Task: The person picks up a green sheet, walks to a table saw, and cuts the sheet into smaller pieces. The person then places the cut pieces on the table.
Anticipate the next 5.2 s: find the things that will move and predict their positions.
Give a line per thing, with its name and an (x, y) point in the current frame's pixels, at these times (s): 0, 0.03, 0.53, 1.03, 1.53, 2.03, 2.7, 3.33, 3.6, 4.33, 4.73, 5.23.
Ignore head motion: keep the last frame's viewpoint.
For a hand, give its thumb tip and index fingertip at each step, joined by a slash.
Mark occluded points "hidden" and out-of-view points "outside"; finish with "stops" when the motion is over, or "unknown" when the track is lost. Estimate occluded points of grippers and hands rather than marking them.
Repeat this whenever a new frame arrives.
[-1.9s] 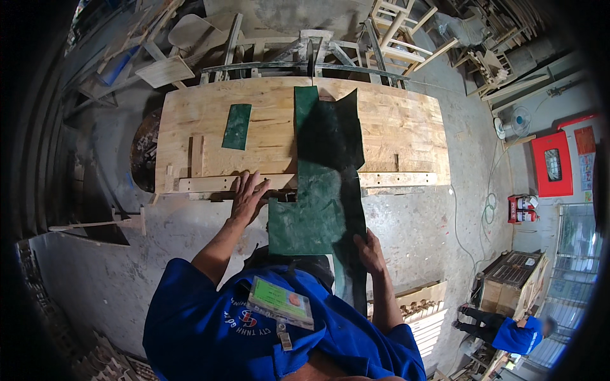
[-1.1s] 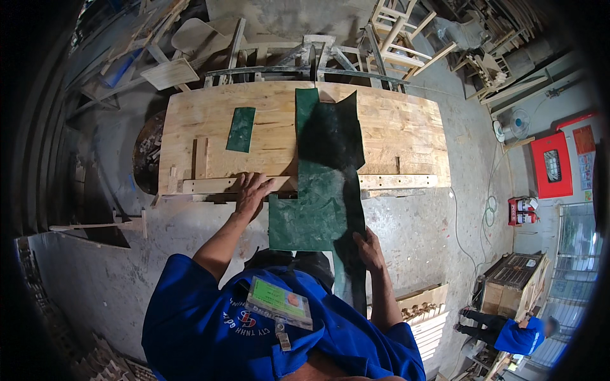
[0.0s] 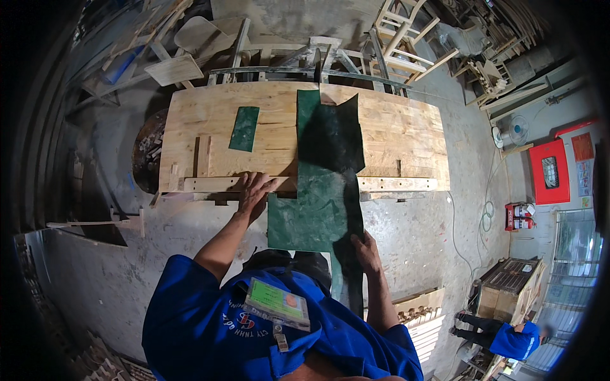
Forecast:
large green sheet: (322, 186) (322, 186) (319, 186) (321, 187) (322, 185) (321, 186) (324, 185) (323, 181) (325, 182) (322, 180) (332, 193) (369, 225)
wooden sliding saw tabletop: (306, 136) (306, 137) (304, 136) (305, 137) (303, 135) (306, 136) (312, 135) (311, 135) (311, 135) (308, 135) (314, 135) (323, 135)
right hand: (351, 235)/(349, 226) (351, 235)/(349, 226) (347, 235)/(346, 226) (348, 234)/(346, 226) (348, 232)/(346, 224) (349, 232)/(346, 226) (349, 228)/(346, 223) (349, 225)/(346, 220) (350, 224)/(347, 220) (347, 218)/(345, 214) (356, 232)/(353, 228) (400, 264)/(400, 258)

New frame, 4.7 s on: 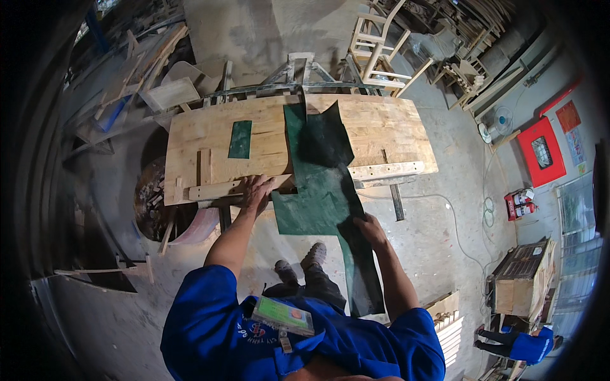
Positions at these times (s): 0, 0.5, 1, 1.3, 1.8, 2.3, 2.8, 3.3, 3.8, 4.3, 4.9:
large green sheet: (322, 186) (363, 212) (380, 176) (385, 158) (391, 89) (346, 146) (254, 154) (258, 151) (265, 148) (258, 146) (256, 148)
left hand: (270, 181)/(273, 172) (268, 184)/(272, 176) (272, 177)/(270, 174) (293, 148)/(295, 154) (328, 129)/(318, 140) (323, 151)/(317, 153) (221, 145)/(217, 141) (210, 141)/(198, 134) (269, 158)/(264, 140) (287, 156)/(280, 141) (284, 157)/(281, 141)
right hand: (351, 219)/(348, 217) (401, 243)/(400, 239) (448, 184)/(445, 181) (472, 172)/(469, 168) (410, 143)/(398, 137) (316, 183)/(311, 182) (352, 174)/(362, 171) (325, 145)/(330, 128) (329, 140)/(336, 125) stops

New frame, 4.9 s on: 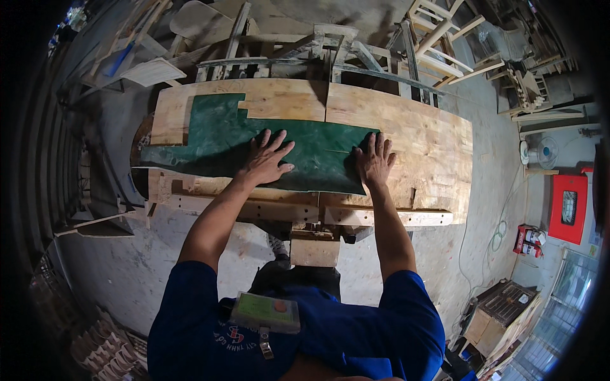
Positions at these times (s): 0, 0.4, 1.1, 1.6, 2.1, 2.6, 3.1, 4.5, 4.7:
large green sheet: (259, 148) (260, 148) (261, 148) (263, 145) (261, 144) (262, 145) (255, 145) (149, 242) (139, 256)
wooden sliding saw tabletop: (315, 146) (316, 146) (317, 146) (319, 144) (317, 141) (316, 144) (311, 147) (298, 135) (298, 135)

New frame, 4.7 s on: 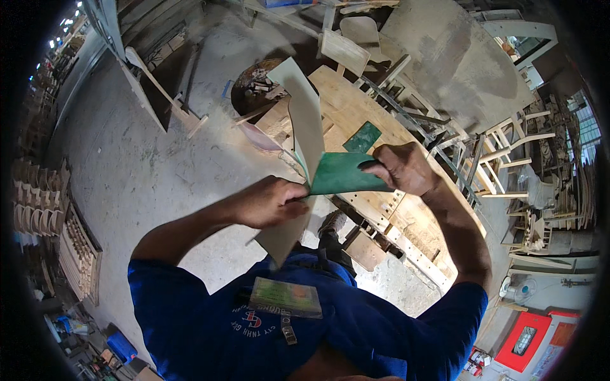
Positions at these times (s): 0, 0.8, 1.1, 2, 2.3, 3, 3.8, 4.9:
large green sheet: (307, 162) (295, 171) (298, 165) (269, 237) (304, 220) (367, 183) (385, 176) (377, 165)
small green cut piece: hidden hidden hidden hidden hidden (404, 185) (420, 191) (413, 182)
left hand: (301, 210)/(297, 204) (289, 219)/(281, 216) (271, 227)/(269, 222) (273, 307)/(270, 302) (288, 272)/(281, 262) (412, 162)/(408, 154) (404, 151)/(398, 152) (401, 154)/(395, 157)
right hand: (363, 180)/(374, 163) (291, 224)/(294, 207) (280, 220)/(282, 208) (317, 287)/(313, 278) (328, 258)/(311, 245) (412, 185)/(416, 186) (426, 186)/(427, 192) (420, 182)/(421, 187)

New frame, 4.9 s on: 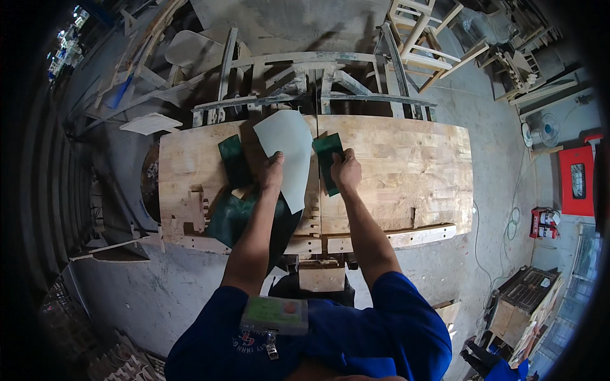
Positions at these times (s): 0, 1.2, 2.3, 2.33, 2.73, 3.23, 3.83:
large green sheet: (272, 186) (278, 186) (198, 224) (198, 227) (194, 216) (195, 222) (195, 222)
small green cut piece: (330, 162) (343, 154) (371, 176) (366, 178) (343, 172) (324, 157) (325, 152)
left hand: (287, 151)/(289, 155) (291, 152)/(292, 153) (175, 147)/(165, 152) (180, 146)/(169, 150) (208, 176)/(182, 174) (303, 171)/(298, 146) (305, 165)/(302, 142)
right hand: (338, 154)/(346, 157) (346, 144)/(354, 145) (374, 191)/(384, 186) (379, 191)/(391, 182) (355, 189)/(365, 158) (335, 170)/(347, 141) (340, 164)/(351, 140)

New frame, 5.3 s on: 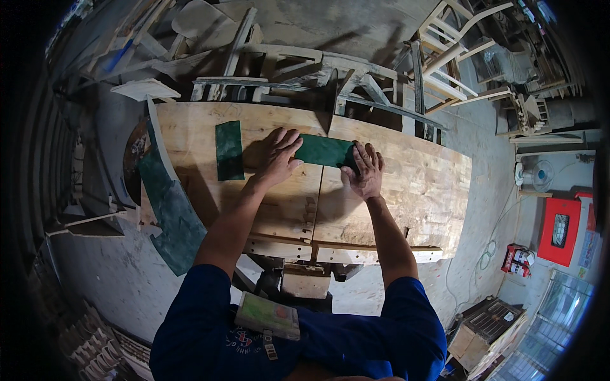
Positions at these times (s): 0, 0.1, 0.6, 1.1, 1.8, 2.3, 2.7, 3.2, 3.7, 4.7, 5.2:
small green cut piece: (326, 151) (325, 151) (327, 152) (340, 154) (344, 168) (341, 155) (345, 148) (343, 146) (343, 147) (345, 156) (343, 148)
small green cut piece: hidden hidden hidden (312, 150) (295, 160) stops
left hand: (302, 161)/(302, 138) (301, 161)/(301, 138) (302, 160)/(301, 139) (303, 162)/(303, 139) (288, 175)/(285, 152) stops
right hand: (341, 166)/(353, 144) (339, 166)/(352, 144) (339, 166)/(352, 144) (341, 166)/(353, 144) (343, 185)/(360, 159) (337, 171)/(358, 149) (338, 161)/(361, 144) (338, 161)/(359, 143) (337, 162)/(357, 142) (344, 175)/(353, 150) (338, 164)/(349, 143)

